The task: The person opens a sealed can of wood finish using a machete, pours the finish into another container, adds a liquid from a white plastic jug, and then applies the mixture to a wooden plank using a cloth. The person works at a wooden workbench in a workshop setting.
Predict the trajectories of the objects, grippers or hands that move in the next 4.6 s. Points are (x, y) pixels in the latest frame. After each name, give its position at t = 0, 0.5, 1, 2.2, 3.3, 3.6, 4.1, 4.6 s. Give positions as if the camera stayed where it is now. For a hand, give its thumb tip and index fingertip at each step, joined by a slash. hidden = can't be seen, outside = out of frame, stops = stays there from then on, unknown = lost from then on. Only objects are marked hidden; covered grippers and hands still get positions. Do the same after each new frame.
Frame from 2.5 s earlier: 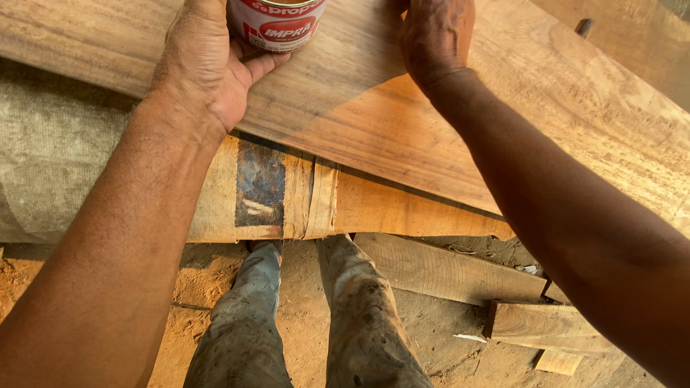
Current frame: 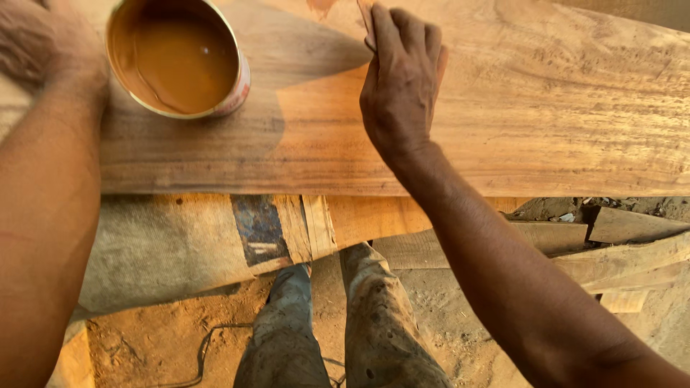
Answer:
flat reddish-brown putty scraper: (401, 38) (383, 37) (339, 33) (358, 28) (409, 26) (334, 28) (338, 34) (351, 33)
left hand: outside (47, 2)/outside (62, 20)/outside stops
right hand: (382, 45)/(379, 5) (379, 68)/(385, 23) (334, 65)/(337, 31) (350, 65)/(337, 18) (408, 21)/(404, 31) (339, 30)/(342, 41) (327, 39)/(325, 26) (346, 63)/(335, 27)

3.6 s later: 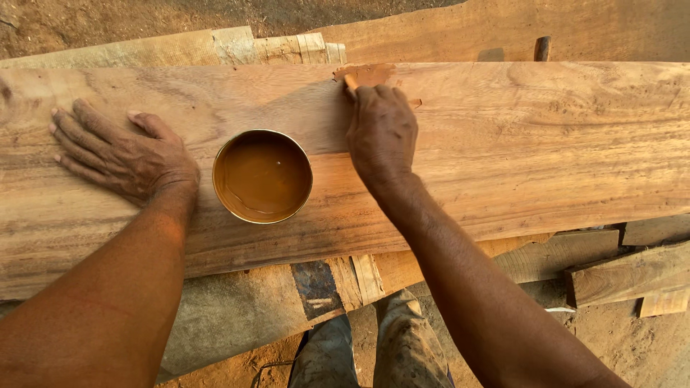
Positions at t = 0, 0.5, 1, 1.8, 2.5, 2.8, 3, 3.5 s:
flat reddish-brown putty scraper: (361, 92) (367, 99) (377, 95) (377, 96) (361, 105) (390, 115) (379, 114) (416, 110)
right hand: (366, 94)/(369, 101) (358, 105)/(355, 94) (374, 120)/(363, 92) (376, 110)/(368, 90) (367, 124)/(358, 95) (393, 103)/(392, 104) (385, 91)/(385, 100) (429, 88)/(428, 100)

